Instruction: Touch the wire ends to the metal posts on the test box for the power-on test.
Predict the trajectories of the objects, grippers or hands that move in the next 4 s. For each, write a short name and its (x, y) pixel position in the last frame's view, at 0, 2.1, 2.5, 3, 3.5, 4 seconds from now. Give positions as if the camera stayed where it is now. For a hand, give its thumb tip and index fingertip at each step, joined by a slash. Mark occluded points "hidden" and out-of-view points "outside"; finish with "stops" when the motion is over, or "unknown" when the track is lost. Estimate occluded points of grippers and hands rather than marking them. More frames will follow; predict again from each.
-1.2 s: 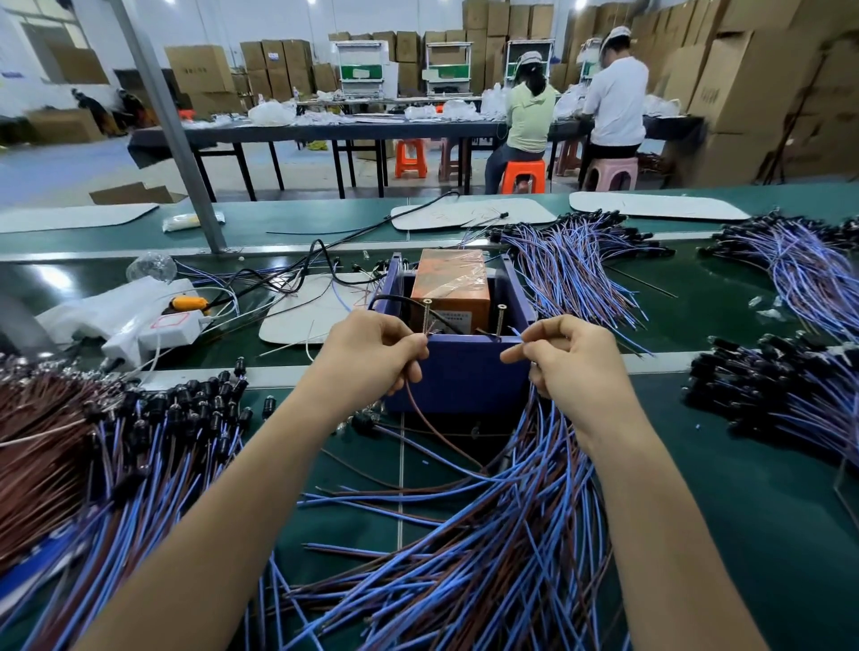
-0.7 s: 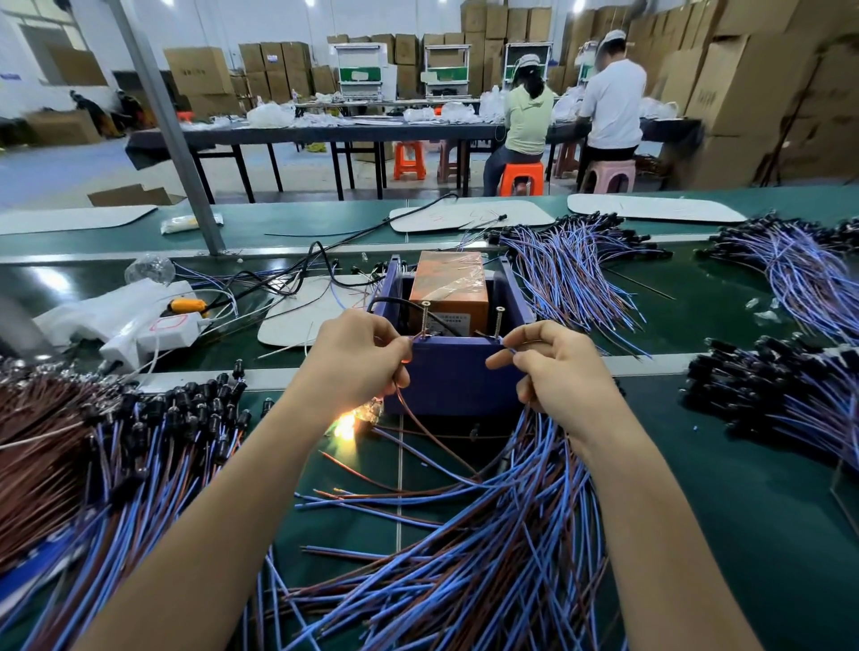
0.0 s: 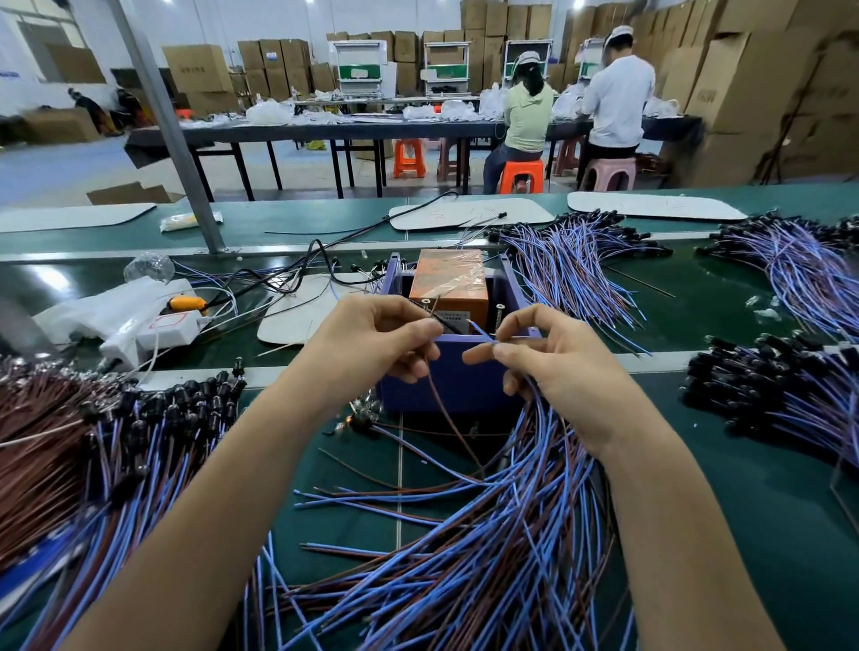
indicator lamp with blue and brown wires: hidden (407, 442) (442, 422) (484, 399) (526, 375) (463, 388)
left hand: (432, 326)/(441, 336) (329, 275)/(327, 222) unknown
right hand: (495, 348)/(501, 337) (472, 296)/(408, 326) (539, 258)/(472, 285) unknown

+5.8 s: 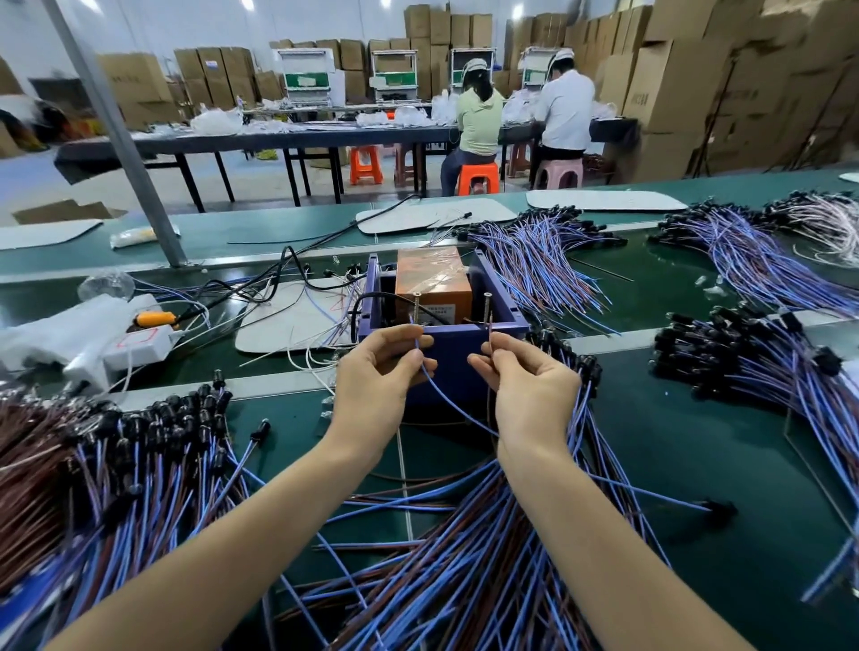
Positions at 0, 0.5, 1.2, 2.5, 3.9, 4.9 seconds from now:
indicator lamp with blue and brown wires: (498, 438) (491, 457) (492, 464) hidden hidden hidden
indicator lamp with blue and brown wires: hidden hidden hidden hidden (583, 420) (515, 469)
left hand: (416, 351)/(426, 333) (424, 362)/(434, 342) (420, 353)/(436, 342) (344, 410)/(349, 432) (569, 424)/(598, 413) (470, 331)/(475, 331)
right hand: (495, 352)/(487, 335) (494, 358)/(487, 342) (484, 362)/(474, 346) (583, 408)/(528, 411) (587, 299)/(548, 309) (491, 332)/(490, 334)

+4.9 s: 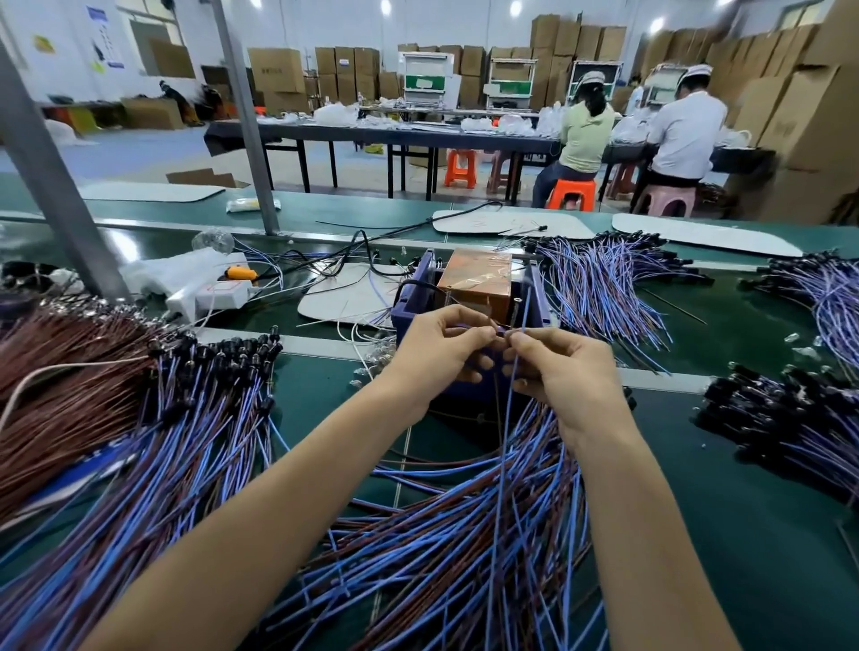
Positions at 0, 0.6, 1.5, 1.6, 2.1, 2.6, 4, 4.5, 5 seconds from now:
indicator lamp with blue and brown wires: (503, 470) (460, 497) (519, 274) (520, 272) (486, 501) (457, 491) (466, 471) (426, 271) (519, 456)
left hand: (491, 331)/(494, 331) (455, 321)/(463, 330) (322, 153)/(336, 140) (316, 151)/(326, 145) (404, 316)/(414, 332) (433, 329)/(436, 345) (487, 335)/(496, 344) unknown
right hand: (510, 336)/(506, 336) (517, 353)/(507, 349) unknown

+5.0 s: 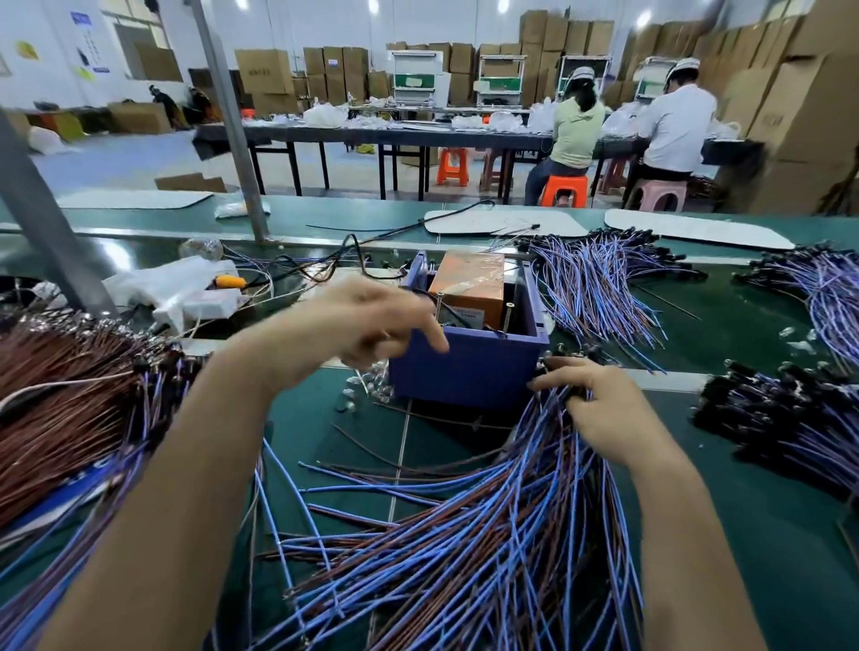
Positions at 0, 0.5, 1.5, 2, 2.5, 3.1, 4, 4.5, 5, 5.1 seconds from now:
indicator lamp with blue and brown wires: hidden hidden hidden (503, 414) (559, 404) (513, 384) (462, 464) (443, 396) (490, 298) (481, 361)
left hand: (433, 297)/(439, 341) (544, 492)/(511, 404) (264, 421)/(271, 410) (509, 333)/(518, 306) (526, 480)/(504, 470) (499, 247)/(525, 250) (456, 355)/(480, 354) (435, 132)/(472, 125) (452, 238)/(481, 231) (441, 309)/(470, 318)
right hand: (578, 399)/(524, 385) (515, 420)/(509, 389) (503, 386)/(500, 371) (458, 298)/(417, 321) (578, 280)/(559, 263) (500, 309)/(458, 365) (540, 319)/(519, 345) (716, 279)/(693, 260) (769, 307)/(730, 299) (684, 338)/(642, 352)

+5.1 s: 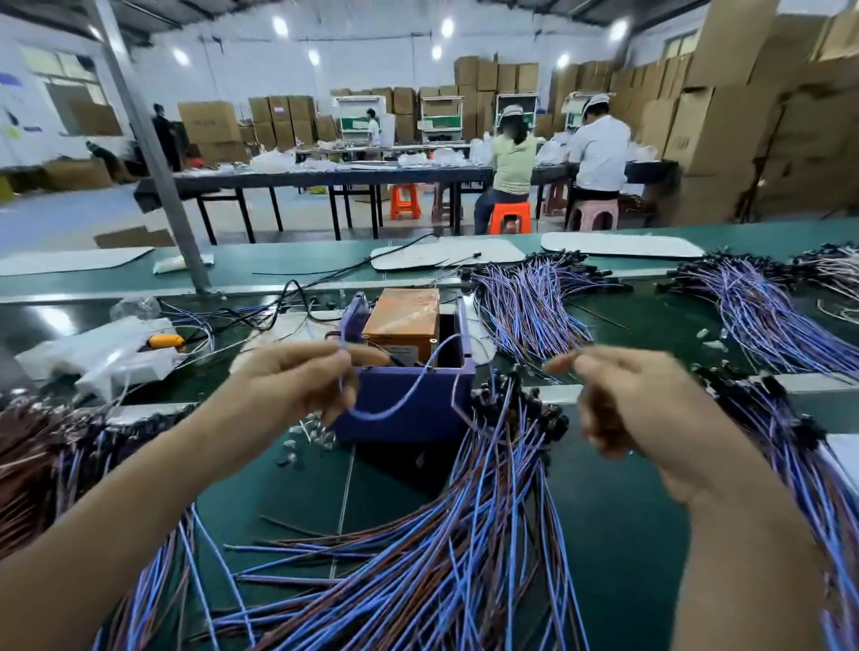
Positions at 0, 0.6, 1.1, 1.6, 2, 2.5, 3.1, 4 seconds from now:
indicator lamp with blue and brown wires: (403, 401) (362, 458) (365, 455) (368, 482) (366, 514) (372, 509) (401, 497) (403, 506)
left hand: (352, 358)/(385, 362) (338, 387)/(354, 422) (356, 383)/(372, 416) (353, 401)/(365, 436) (311, 450)/(302, 455) (350, 456)/(363, 430) (210, 443)/(220, 420) (248, 372)/(257, 335)
right hand: (581, 359)/(546, 376) (454, 394)/(426, 409) (442, 394)/(414, 404) (439, 409)/(411, 426) (456, 402)/(454, 427) (470, 348)/(450, 405) (534, 340)/(481, 344) (509, 346)/(483, 344)

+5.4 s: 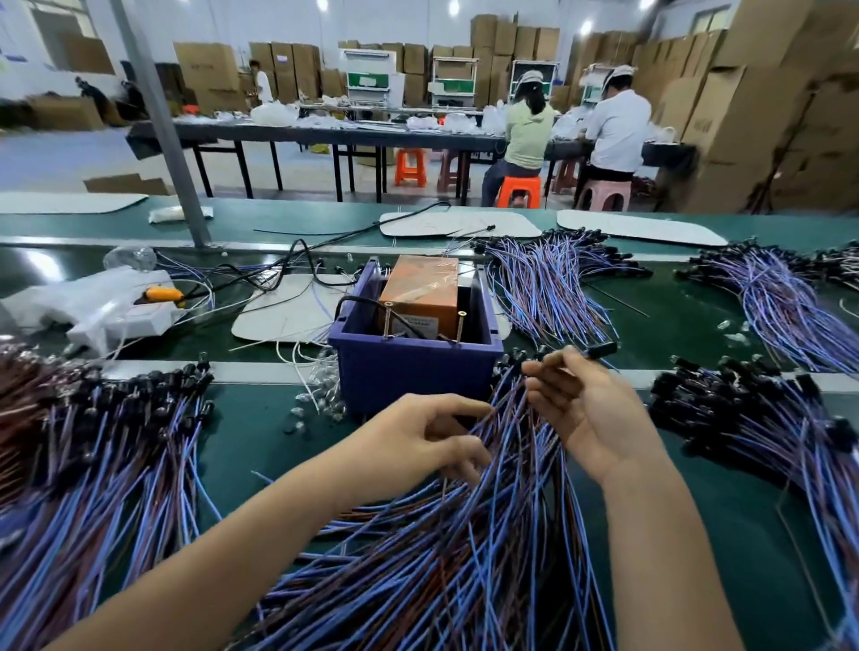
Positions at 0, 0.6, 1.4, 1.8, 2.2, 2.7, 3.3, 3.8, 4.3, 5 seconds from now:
indicator lamp with blue and brown wires: (494, 436) (445, 386) (468, 490) (460, 487) (458, 479) (454, 477) (456, 475) (453, 474) (452, 475) (463, 459)
left hand: (473, 440)/(493, 407) (361, 323)/(391, 316) (419, 352)/(437, 354) (417, 349)/(422, 363) (390, 343)/(401, 361) (387, 347)/(397, 365) (384, 344)/(396, 358) (379, 341)/(393, 361) (380, 340)/(394, 361) (402, 362)/(425, 360)
right hand: (560, 346)/(544, 361) (529, 422)/(545, 459) (424, 374)/(428, 382) (456, 373)/(449, 388) (456, 370)/(443, 384) (457, 366)/(443, 378) (459, 363)/(444, 378) (467, 350)/(452, 365) (480, 351)/(465, 362) (412, 379)/(406, 396)

